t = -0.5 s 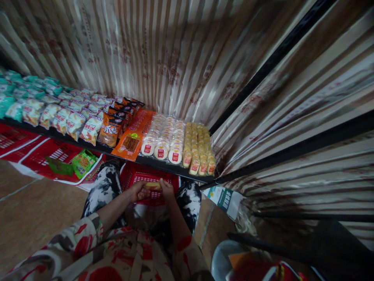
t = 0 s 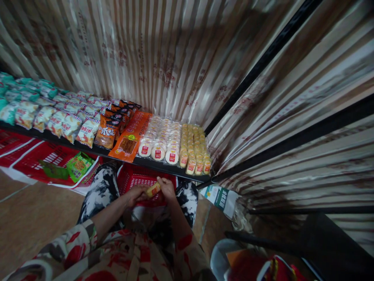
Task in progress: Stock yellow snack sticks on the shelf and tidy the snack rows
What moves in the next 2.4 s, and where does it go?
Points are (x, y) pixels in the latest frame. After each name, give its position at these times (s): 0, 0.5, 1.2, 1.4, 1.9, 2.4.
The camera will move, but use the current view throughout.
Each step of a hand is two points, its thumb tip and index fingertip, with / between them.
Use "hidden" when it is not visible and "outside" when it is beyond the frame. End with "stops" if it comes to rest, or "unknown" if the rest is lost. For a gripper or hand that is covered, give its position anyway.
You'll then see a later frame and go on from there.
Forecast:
yellow wrapped snack stick: (153, 190) (159, 191) (172, 174) (176, 171) (182, 166) (183, 163)
right hand: (157, 177)/(159, 186) (158, 177)/(159, 184) (177, 175)/(178, 168) (180, 177)/(180, 170) (185, 177)/(185, 168) (185, 176)/(184, 168)

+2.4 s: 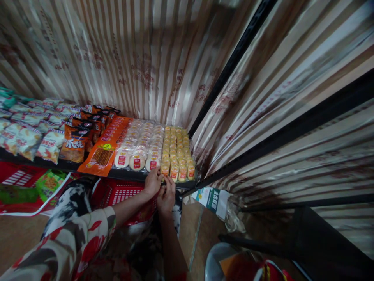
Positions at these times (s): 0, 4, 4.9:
left hand: (161, 175)/(162, 170) (133, 195)/(133, 197) (124, 196)/(125, 195)
right hand: (165, 186)/(164, 177) (137, 200)/(132, 197) (139, 201)/(134, 196)

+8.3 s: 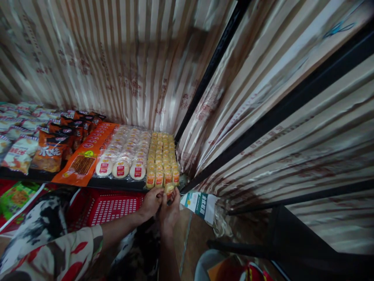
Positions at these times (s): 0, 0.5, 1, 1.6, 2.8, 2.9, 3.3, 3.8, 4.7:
yellow wrapped snack stick: (169, 190) (172, 190) (172, 186) (171, 184) (168, 182) (169, 183) (168, 180) hidden hidden
left hand: (162, 197)/(167, 193) (162, 194)/(168, 192) (161, 193)/(168, 188) (158, 194)/(167, 189) (158, 191)/(166, 185) (159, 190)/(166, 185) stops
right hand: (167, 194)/(176, 187) (169, 193)/(178, 188) (170, 189)/(178, 185) (169, 187)/(177, 183) (167, 185)/(170, 183) (167, 185)/(169, 183) (168, 187)/(169, 182) (174, 182)/(178, 174) (174, 178)/(177, 172)

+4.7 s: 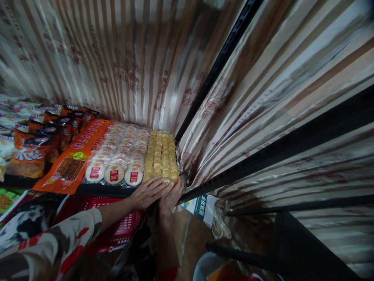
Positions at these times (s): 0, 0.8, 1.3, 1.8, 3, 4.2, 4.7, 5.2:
left hand: (157, 196)/(168, 190) (157, 196)/(168, 188) (140, 201)/(142, 187) (146, 189)/(148, 180) (156, 196)/(165, 189) (159, 199)/(169, 193) (157, 197)/(169, 193) (150, 193)/(156, 182)

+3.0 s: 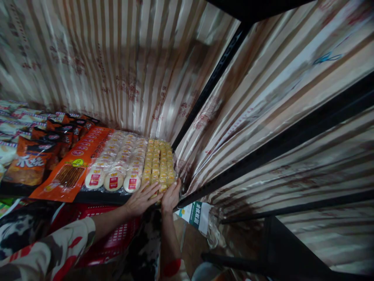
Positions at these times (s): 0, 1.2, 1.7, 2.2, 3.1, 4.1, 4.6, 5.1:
left hand: (154, 203)/(162, 196) (157, 205)/(166, 199) (156, 203)/(167, 199) (148, 199)/(154, 188) (149, 185)/(146, 171) (152, 162)/(152, 156) (151, 161)/(152, 155) unknown
right hand: (176, 183)/(179, 179) (181, 174)/(171, 172) unknown

